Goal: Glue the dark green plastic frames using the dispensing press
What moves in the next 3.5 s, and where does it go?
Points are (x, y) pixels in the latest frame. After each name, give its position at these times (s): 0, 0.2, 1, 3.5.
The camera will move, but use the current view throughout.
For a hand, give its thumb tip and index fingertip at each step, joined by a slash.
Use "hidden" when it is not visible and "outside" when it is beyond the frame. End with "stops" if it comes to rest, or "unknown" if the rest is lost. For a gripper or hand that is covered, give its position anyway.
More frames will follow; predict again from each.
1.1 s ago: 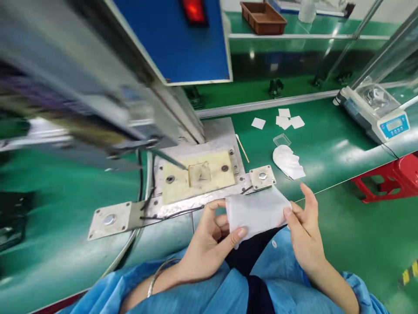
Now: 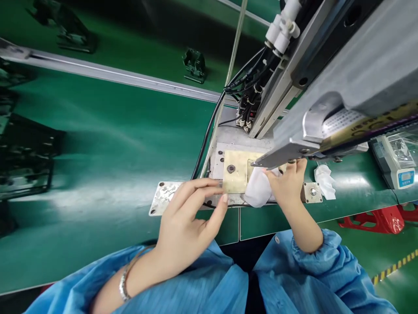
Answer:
left hand: (222, 197)/(224, 192) (214, 201)/(216, 200) (175, 204)/(169, 203) (344, 232)/(348, 207)
right hand: (266, 169)/(275, 163) (259, 177)/(258, 173) (259, 173)/(261, 174) unknown

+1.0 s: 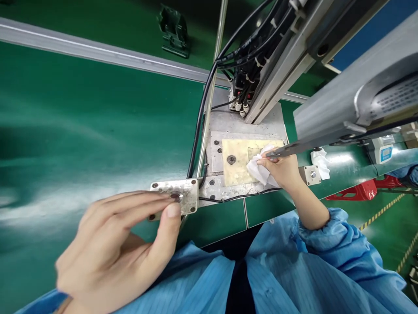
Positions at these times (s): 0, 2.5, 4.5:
white cleaning wipe: (261, 167) hidden (323, 166)
left hand: (177, 204)/(170, 205) (343, 207)/(347, 185) unknown

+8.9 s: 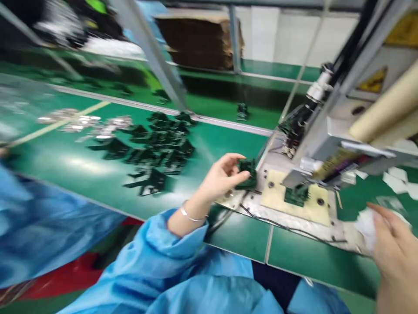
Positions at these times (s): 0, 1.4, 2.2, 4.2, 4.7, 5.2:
white cleaning wipe: (367, 229) (370, 225) (372, 224) (357, 203) (380, 219) (401, 234)
dark green plastic frame: (246, 174) (251, 173) (244, 158) stops
left hand: (252, 175)/(245, 160) (258, 180)/(247, 156) (285, 197)/(276, 166) (328, 171)/(333, 159) unknown
right hand: (365, 206)/(359, 200) (372, 213)/(360, 205) (364, 214)/(356, 208) (337, 172)/(339, 182) unknown

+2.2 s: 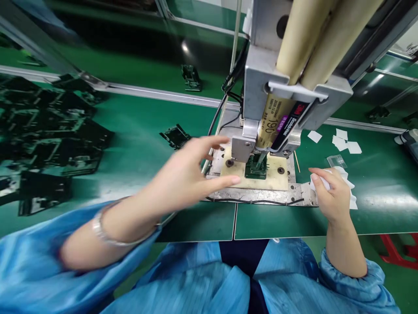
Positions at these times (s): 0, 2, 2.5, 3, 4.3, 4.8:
white cleaning wipe: (320, 182) (301, 168) (322, 178) (338, 186) (324, 173) (339, 154)
dark green plastic frame: (256, 165) (256, 165) (256, 165) (256, 165) (300, 181) hidden
dark green plastic frame: (176, 137) (176, 137) (176, 137) (176, 137) (185, 133) (240, 181)
left hand: (238, 177)/(227, 144) (274, 139)/(276, 124) unknown
right hand: (314, 176)/(309, 172) (282, 138)/(287, 150) unknown

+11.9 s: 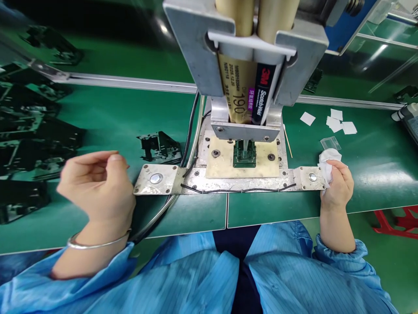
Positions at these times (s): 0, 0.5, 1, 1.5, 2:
left hand: (121, 157)/(116, 153) (127, 158)/(123, 150) (151, 163)/(116, 135) (159, 164)/(131, 133) (167, 162)/(145, 132)

